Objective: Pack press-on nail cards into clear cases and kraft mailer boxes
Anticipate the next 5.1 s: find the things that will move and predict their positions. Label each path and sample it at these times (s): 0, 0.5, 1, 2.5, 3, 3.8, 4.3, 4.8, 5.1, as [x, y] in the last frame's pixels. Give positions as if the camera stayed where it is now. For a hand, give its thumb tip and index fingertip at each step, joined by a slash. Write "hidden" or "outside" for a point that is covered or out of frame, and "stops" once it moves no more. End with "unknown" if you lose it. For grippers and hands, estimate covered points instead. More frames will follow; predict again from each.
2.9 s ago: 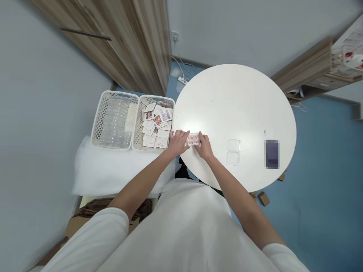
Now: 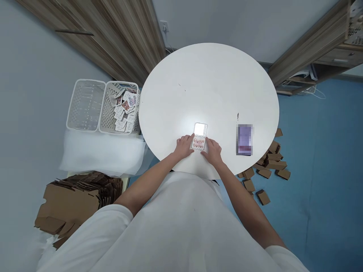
pink press-on nail card: [199, 143] [197, 147] [198, 156] [207, 163] [207, 160] [207, 159] [207, 157] [183, 148] [159, 140]
clear hinged plastic case: [200, 137] [198, 141] [199, 149] [207, 161] [207, 159] [207, 158] [207, 156] [182, 148] [159, 139]
left hand: [193, 151]/[194, 136] [194, 149]/[193, 144] [196, 153]/[191, 152] [200, 159]/[201, 156] [200, 156]/[202, 155] [203, 163]/[202, 164] [200, 162]/[197, 153] [178, 155]/[177, 146] [156, 144]/[154, 136]
right hand: [203, 152]/[206, 138] [202, 153]/[203, 142] [206, 163]/[207, 149] [228, 156]/[218, 152] [216, 162]/[216, 153] [212, 163]/[215, 153] [213, 161]/[215, 153] [186, 155]/[192, 142] [161, 146]/[169, 133]

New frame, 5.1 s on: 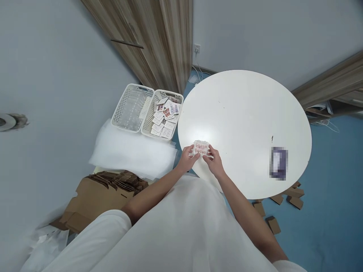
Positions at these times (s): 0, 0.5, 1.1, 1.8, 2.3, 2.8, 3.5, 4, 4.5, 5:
pink press-on nail card: [201, 149] [186, 135] [187, 129] stops
clear hinged plastic case: [201, 148] [186, 135] [187, 128] stops
left hand: [199, 153]/[195, 145] [187, 143]/[182, 135] [186, 137]/[181, 131] [187, 141]/[180, 132] [186, 163]/[181, 156] [167, 185]/[165, 179] [146, 192]/[145, 184] [137, 158]/[137, 155] [137, 151]/[142, 152] [136, 154]/[141, 156]
right hand: [204, 156]/[209, 144] [187, 143]/[192, 134] [188, 137]/[193, 130] [187, 143]/[192, 134] [198, 166]/[196, 159] [184, 177]/[182, 170] [157, 189]/[157, 181] [146, 162]/[145, 151] [146, 162]/[140, 153] [135, 151]/[131, 146]

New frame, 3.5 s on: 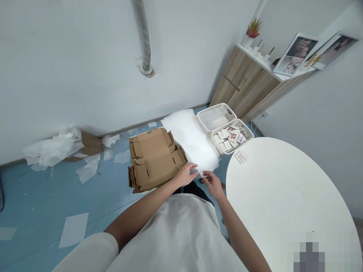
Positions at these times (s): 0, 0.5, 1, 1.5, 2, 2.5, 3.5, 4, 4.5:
white foam wrapping sheet: [191, 139] [191, 139] [188, 134] [189, 134] [190, 139] [202, 146] [269, 212] [269, 219] [270, 216]
left hand: [199, 173]/[199, 167] [204, 147]/[198, 145] [197, 142]/[197, 146] [192, 143]/[193, 147] [199, 142]/[193, 142] [197, 148]/[196, 145] [271, 196]/[264, 180] [256, 209]/[260, 203] [252, 212]/[258, 210]
right hand: [204, 178]/[203, 173] [199, 154]/[201, 147] [195, 154]/[194, 145] [196, 141]/[195, 136] [201, 141]/[195, 134] [219, 150]/[208, 143] [304, 237]/[306, 228] [285, 239]/[286, 232] [266, 239]/[270, 232]

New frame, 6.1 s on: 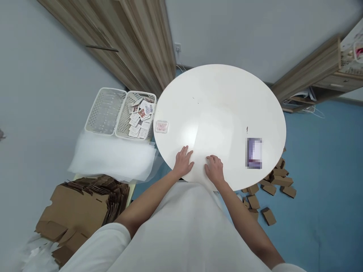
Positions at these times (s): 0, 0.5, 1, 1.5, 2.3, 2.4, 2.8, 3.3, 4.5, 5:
pink press-on nail card: [162, 127] [162, 127] [168, 131] [209, 155] [210, 161] [210, 162] [208, 161] [208, 163] hidden hidden
clear hinged plastic case: [162, 127] [162, 127] [168, 131] [209, 154] [210, 160] [210, 162] [208, 161] [208, 163] hidden hidden
white foam wrapping sheet: [212, 144] [212, 144] [212, 144] [212, 144] [212, 144] [212, 144] [212, 144] [212, 144] [209, 153] [208, 152]
left hand: [191, 161]/[191, 152] [163, 138]/[156, 127] [167, 141]/[163, 130] [203, 162]/[204, 153] [205, 170]/[207, 161] [205, 171]/[207, 162] [202, 171]/[206, 165] [199, 171]/[206, 164] [202, 172]/[203, 168] [200, 162]/[201, 162]
right hand: [207, 165]/[206, 158] [170, 140]/[169, 131] [173, 142]/[172, 133] [215, 164]/[212, 158] [217, 170]/[213, 164] [217, 171]/[213, 164] [212, 172]/[210, 160] [213, 168]/[209, 159] [215, 175]/[211, 168] [216, 167]/[213, 163]

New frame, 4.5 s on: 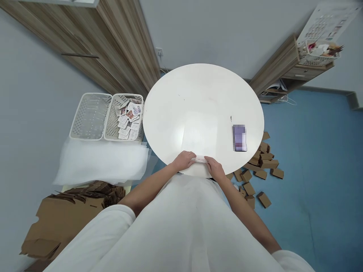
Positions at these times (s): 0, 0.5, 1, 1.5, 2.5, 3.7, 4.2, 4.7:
white foam wrapping sheet: [200, 144] [199, 143] [197, 142] [196, 143] [195, 138] [199, 143] [194, 149] [196, 147]
left hand: [195, 161]/[196, 158] [192, 152]/[193, 153] [195, 162]/[199, 150] [193, 164]/[197, 150] [187, 146]/[187, 144] [195, 156]/[197, 143] [190, 162]/[194, 149] [193, 164]/[198, 153]
right hand: [207, 163]/[203, 157] [208, 156]/[205, 152] [204, 152]/[201, 150] [198, 163]/[196, 153] [201, 146]/[199, 141] [208, 151]/[215, 146] [202, 153]/[205, 149] [207, 152]/[204, 151]

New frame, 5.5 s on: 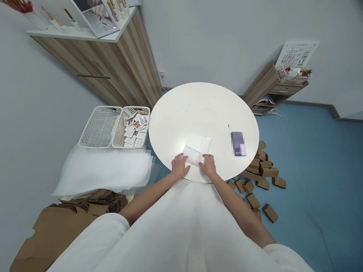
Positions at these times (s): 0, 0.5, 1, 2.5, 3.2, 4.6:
white foam wrapping sheet: [196, 150] [189, 152] [193, 151] [195, 161] [195, 156] [195, 154]
left hand: [189, 167]/[187, 159] [185, 159]/[180, 155] [188, 159]/[187, 159] [191, 173]/[196, 161] [191, 158]/[190, 156] [191, 161]/[184, 154]
right hand: [201, 164]/[203, 157] [199, 164]/[198, 156] [198, 164]/[198, 156] [197, 173]/[195, 159] [200, 153]/[202, 159] [197, 169]/[199, 156]

